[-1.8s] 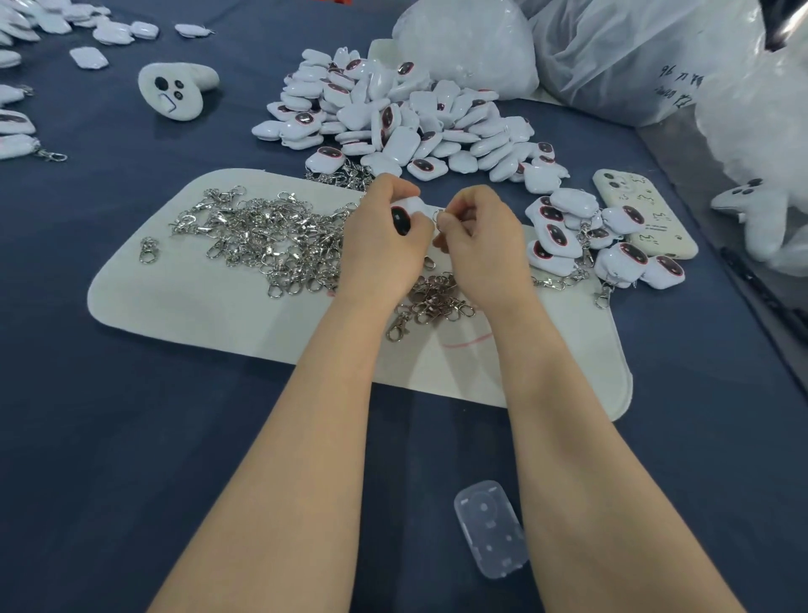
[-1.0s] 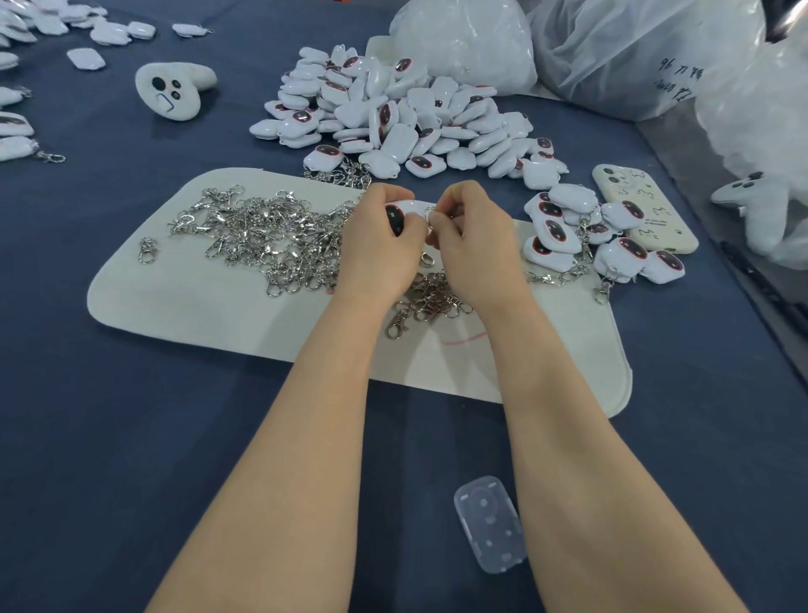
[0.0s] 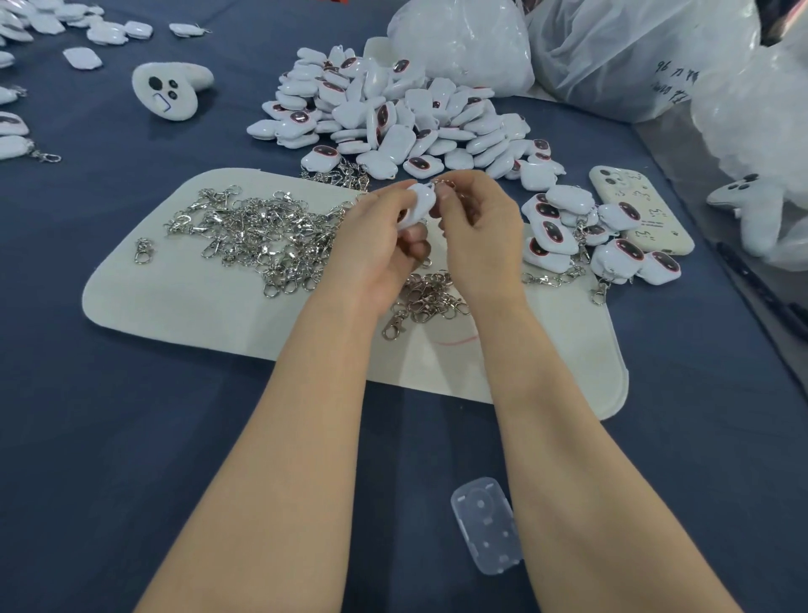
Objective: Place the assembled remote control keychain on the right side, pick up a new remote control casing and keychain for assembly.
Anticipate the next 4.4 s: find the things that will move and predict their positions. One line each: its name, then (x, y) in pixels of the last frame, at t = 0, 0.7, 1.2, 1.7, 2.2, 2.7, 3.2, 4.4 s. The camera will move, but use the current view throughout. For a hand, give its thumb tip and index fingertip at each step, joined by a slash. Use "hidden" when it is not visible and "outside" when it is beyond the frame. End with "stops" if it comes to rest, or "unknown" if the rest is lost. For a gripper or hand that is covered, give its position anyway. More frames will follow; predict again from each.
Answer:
white remote casing with dark red button: (415, 204) (410, 206) (400, 200) (406, 205) (397, 194) (406, 205) (395, 198) (390, 198)
metal keychain clasp with ring: (441, 186) (431, 186) (435, 206) (428, 184) (446, 206) (436, 193) (441, 198) (406, 221)
left hand: (412, 201)/(419, 184) (409, 201)/(409, 196) (403, 197)/(403, 178) (405, 198)/(420, 197) (407, 192)/(412, 172) (404, 199)/(409, 198) (398, 195)/(403, 174) (386, 190)/(385, 197)
right hand: (443, 189)/(432, 187) (437, 188)/(430, 193) (437, 201)/(427, 206) (439, 190)/(428, 188) (440, 198)/(427, 204) (429, 197)/(425, 189) (442, 193)/(429, 195) (419, 201)/(415, 199)

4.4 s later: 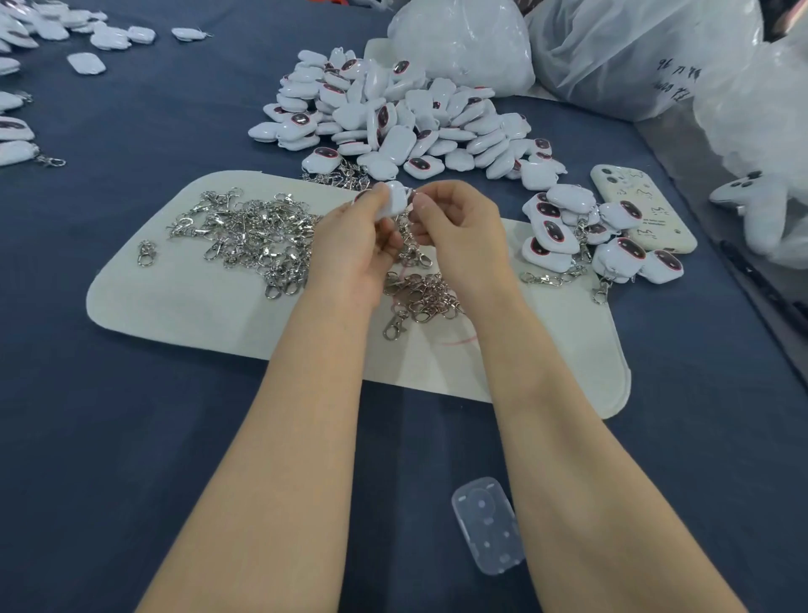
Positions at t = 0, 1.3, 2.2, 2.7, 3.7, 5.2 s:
white remote casing with dark red button: (390, 198) hidden (590, 236) stops
white remote casing with dark red button: (423, 167) (423, 167) (434, 147) (365, 211) (372, 235) (373, 228)
metal keychain clasp with ring: hidden hidden hidden (416, 262) (412, 212) (409, 205)
left hand: (386, 191)/(385, 198) (359, 194)/(363, 181) (372, 155)/(388, 171) (358, 210)/(372, 212) (395, 203)/(415, 226) (399, 195)/(417, 211)
right hand: (419, 202)/(415, 200) (529, 177)/(572, 135) (458, 122)/(443, 144) (412, 264)/(434, 251) (423, 222)/(412, 200) (408, 216)/(412, 208)

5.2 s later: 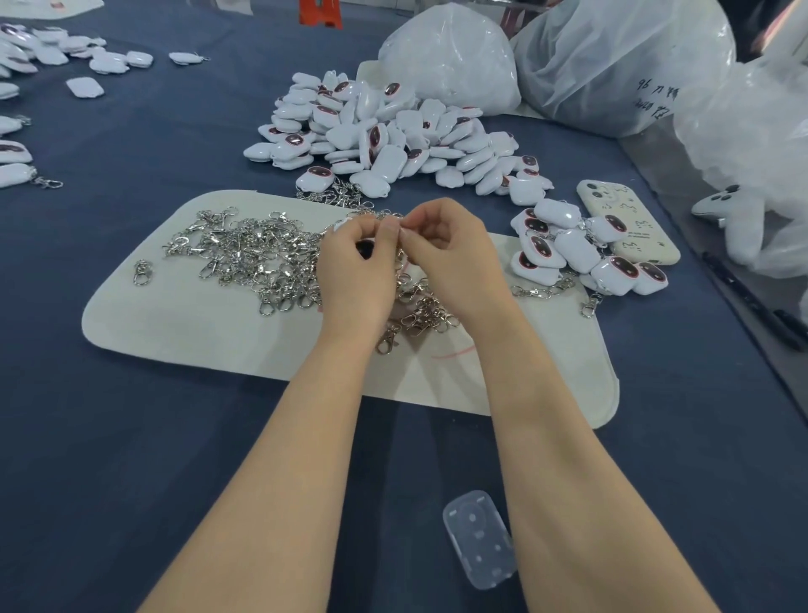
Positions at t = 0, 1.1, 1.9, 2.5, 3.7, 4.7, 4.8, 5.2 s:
white remote casing with dark red button: (365, 245) (350, 224) (356, 236) (363, 245) (363, 234) (355, 223) stops
left hand: (390, 213)/(408, 229) (388, 227)/(390, 231) (382, 225)/(389, 224) (390, 220)/(397, 222) (393, 230)/(400, 228) (389, 227)/(386, 231) (388, 225)/(388, 229) (395, 227)/(399, 230)

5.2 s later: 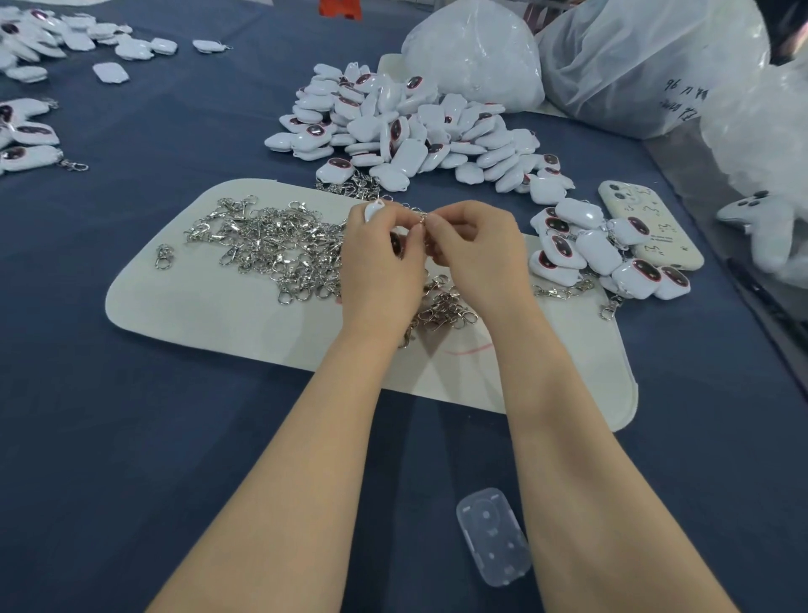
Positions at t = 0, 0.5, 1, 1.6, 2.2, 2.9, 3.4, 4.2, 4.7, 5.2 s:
white remote casing with dark red button: (377, 216) (381, 226) (386, 236) (381, 222) (381, 220) (399, 224) (408, 236) stops
metal keychain clasp with ring: (424, 220) (424, 217) (420, 216) (424, 220) (425, 228) (436, 233) (436, 235) (431, 240) (430, 246) (435, 235)
left hand: (416, 221)/(420, 224) (419, 217)/(424, 220) (410, 216)/(413, 217) (412, 221)/(414, 223) (409, 225)/(415, 227) (410, 217)/(385, 181) (424, 230)/(422, 211) (417, 234)/(415, 211) (415, 240)/(417, 220) (420, 236)/(419, 215)
right hand: (431, 218)/(422, 224) (431, 213)/(428, 211) (423, 219)/(425, 211) (429, 226)/(427, 213) (424, 233)/(432, 228) (444, 226)/(446, 222) (444, 236)/(439, 232) (435, 243)/(433, 238) (433, 247)/(431, 242) (444, 231)/(441, 224)

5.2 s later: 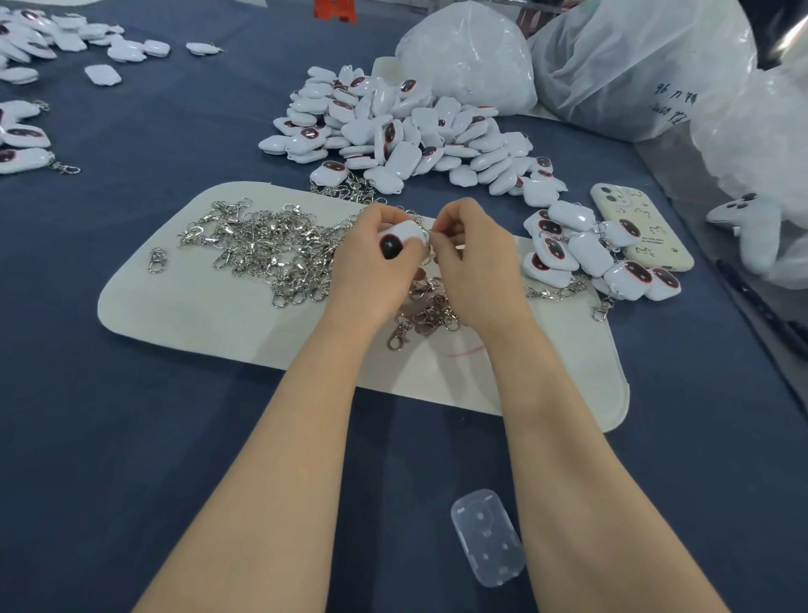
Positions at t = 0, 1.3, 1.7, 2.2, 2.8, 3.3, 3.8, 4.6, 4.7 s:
white remote casing with dark red button: (401, 239) (392, 243) (390, 240) (404, 233) (413, 230) (390, 226) (381, 230) stops
metal keychain clasp with ring: (429, 238) (415, 244) (418, 234) (434, 223) (444, 215) (428, 228) (419, 228) stops
left hand: (414, 238)/(412, 218) (406, 239)/(400, 221) (403, 234)/(396, 218) (417, 230)/(415, 212) (426, 228)/(428, 209) (401, 218)/(398, 183) (407, 224)/(413, 228) (404, 228)/(407, 234) (404, 228)/(407, 234)
right hand: (438, 234)/(434, 227) (425, 245)/(415, 238) (422, 238)/(425, 223) (433, 230)/(433, 226) (440, 219)/(426, 220) (435, 232)/(430, 227) (424, 225)/(423, 217) (417, 231)/(420, 225) (418, 231)/(421, 225)

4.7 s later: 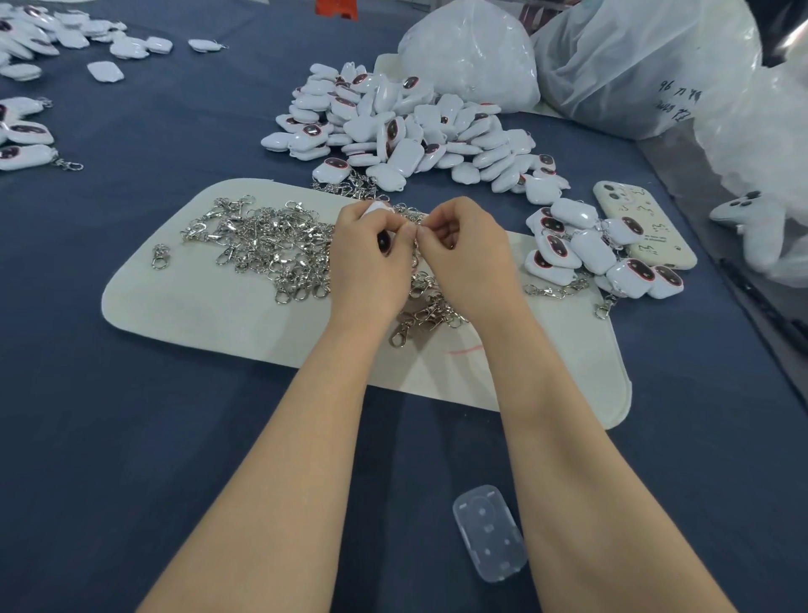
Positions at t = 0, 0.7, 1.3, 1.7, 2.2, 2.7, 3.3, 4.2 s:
white remote casing with dark red button: (381, 226) (384, 229) (382, 228) (382, 228) (382, 229) (385, 240) (407, 236) (402, 237)
metal keychain clasp with ring: (417, 229) (416, 230) (414, 229) (413, 230) (412, 229) (415, 231) (435, 232) (428, 233)
left hand: (407, 224)/(410, 231) (403, 229)/(411, 232) (400, 224)/(408, 230) (401, 225)/(407, 231) (401, 225)/(406, 233) (401, 225)/(409, 233) (422, 232)/(410, 200) (416, 231)/(410, 207)
right hand: (420, 228)/(424, 222) (416, 235)/(420, 225) (417, 228)/(420, 224) (418, 228)/(421, 226) (417, 228)/(420, 226) (418, 235)/(418, 225) (444, 235)/(437, 228) (439, 238)/(432, 231)

